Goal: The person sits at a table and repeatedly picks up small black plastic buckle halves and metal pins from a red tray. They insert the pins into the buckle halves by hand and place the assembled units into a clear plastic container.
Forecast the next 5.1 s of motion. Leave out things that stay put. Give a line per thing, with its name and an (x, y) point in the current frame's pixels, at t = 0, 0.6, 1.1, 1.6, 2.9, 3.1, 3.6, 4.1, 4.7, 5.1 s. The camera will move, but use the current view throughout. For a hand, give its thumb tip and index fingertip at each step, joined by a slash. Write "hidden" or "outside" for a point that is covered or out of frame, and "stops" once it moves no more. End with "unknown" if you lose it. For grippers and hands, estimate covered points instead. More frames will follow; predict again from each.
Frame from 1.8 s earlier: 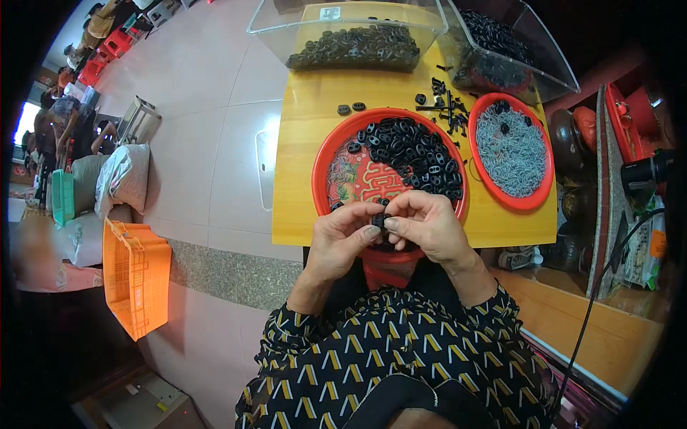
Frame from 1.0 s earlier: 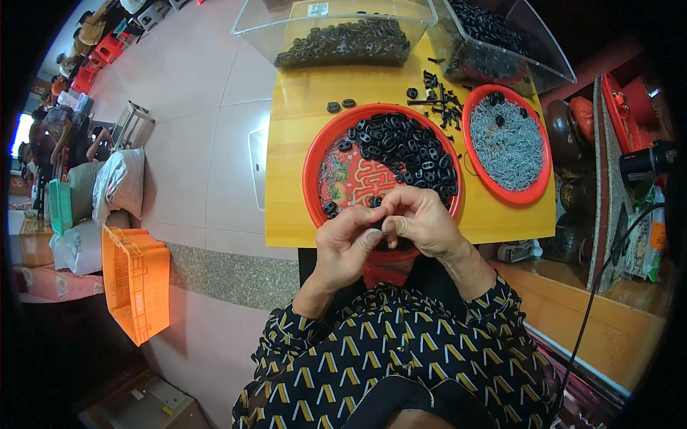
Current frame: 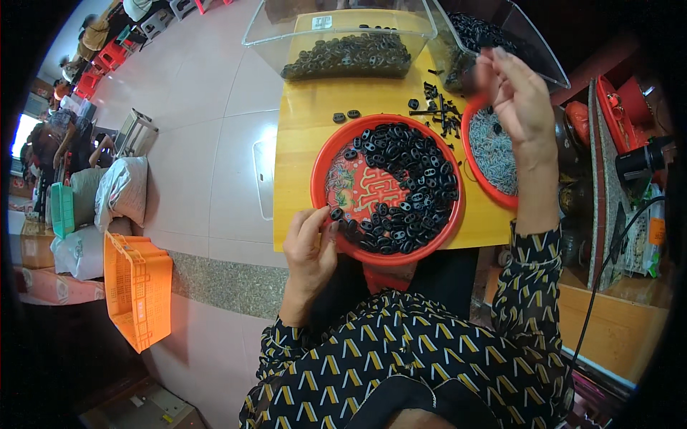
black plastic buckle half: hidden hidden hidden hidden (378, 219) (378, 220) (382, 216) (390, 219) (417, 197) (412, 208)
small metal pin: hidden hidden hidden hidden (372, 215) (373, 215) (379, 214) (387, 218) hidden hidden
left hand: (334, 224)/(329, 209) (360, 206)/(358, 199) (350, 207)/(351, 200) (351, 208)/(358, 200) (363, 216)/(360, 202) (364, 219)/(362, 205) (373, 219)/(375, 208) (382, 225)/(379, 221) (356, 208)/(354, 196) (366, 225)/(371, 213)
right hand: (497, 54)/(488, 51) (396, 198)/(394, 192) (381, 208)/(382, 200) (384, 217)/(381, 205) (382, 219)/(384, 214) (382, 221)/(384, 214) (386, 218)/(387, 213) (392, 222)/(394, 215) (419, 199)/(419, 192) (414, 210)/(412, 203)

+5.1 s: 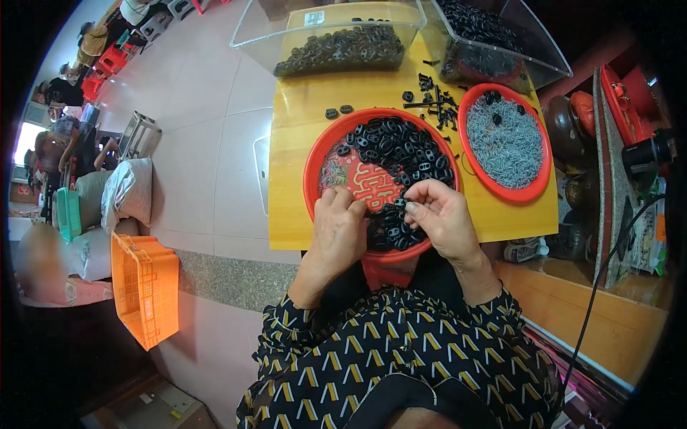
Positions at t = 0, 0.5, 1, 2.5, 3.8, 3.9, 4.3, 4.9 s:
black plastic buckle half: (406, 204) (386, 215) (372, 209) (378, 218) (381, 215) (386, 210) (386, 209) (379, 217)
black plastic buckle half: hidden (357, 209) (359, 217) (363, 220) (358, 213) (359, 214) (362, 215) (367, 219)
left hand: (360, 221)/(365, 209) (356, 212)/(352, 203) (362, 223)/(361, 207) (363, 231)/(365, 207) (358, 221)/(358, 200) (358, 222)/(359, 200) (362, 223)/(363, 202) (366, 227)/(368, 206)
right hand: (408, 206)/(407, 198) (391, 214)/(387, 209) (378, 206)/(373, 203) (381, 220)/(384, 216) (389, 219)/(387, 207) (392, 214)/(391, 203) (391, 203)/(390, 203) (381, 219)/(382, 213)

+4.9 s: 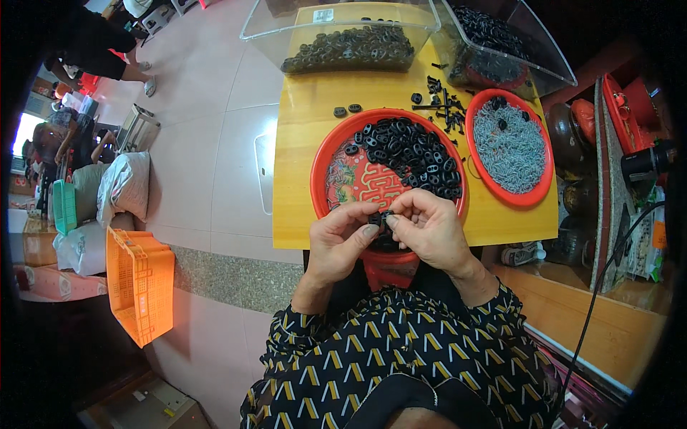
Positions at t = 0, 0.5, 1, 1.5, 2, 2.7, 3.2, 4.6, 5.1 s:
left hand: (374, 228)/(377, 207) (375, 232)/(381, 210) (379, 233)/(383, 212) (380, 234)/(384, 214) (379, 231)/(382, 208) (341, 219)/(336, 202) (334, 215)/(330, 203) (343, 189)/(347, 178) (341, 190)/(352, 181)
right hand: (390, 220)/(391, 214) (390, 223)/(389, 217) (390, 225)/(393, 223) (393, 228)/(390, 218) (393, 220)/(387, 213) (513, 50)/(502, 44) (415, 183)/(415, 181) (412, 184)/(409, 179) (408, 183)/(404, 177)

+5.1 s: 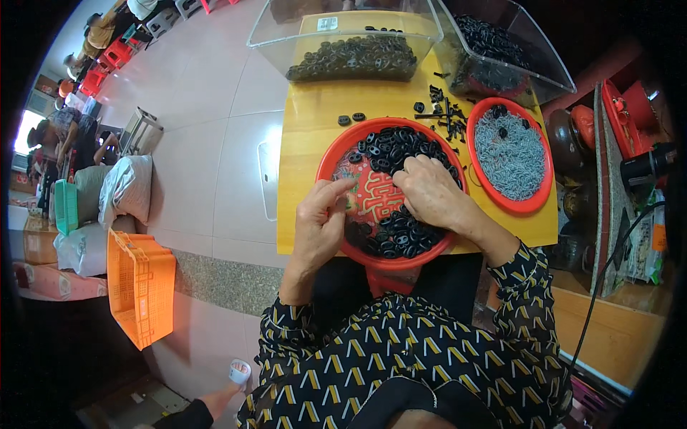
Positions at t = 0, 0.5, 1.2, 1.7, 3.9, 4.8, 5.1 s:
black plastic buckle half: hidden hidden (387, 224) (386, 224) (399, 216) (391, 224) (388, 226)
small metal pin: hidden (365, 211) (381, 221) (383, 222) hidden hidden hidden
left hand: (345, 197)/(356, 189) (360, 213)/(364, 205) (374, 222)/(377, 221) (379, 221)/(378, 225) (370, 222)/(369, 209) (381, 234)/(381, 214) (381, 234)/(382, 215)
right hand: (410, 191)/(406, 185) (390, 208)/(394, 210) (390, 226)/(393, 220) (390, 225)/(394, 223) (405, 215)/(401, 207) (395, 225)/(394, 218) (393, 227)/(391, 219)

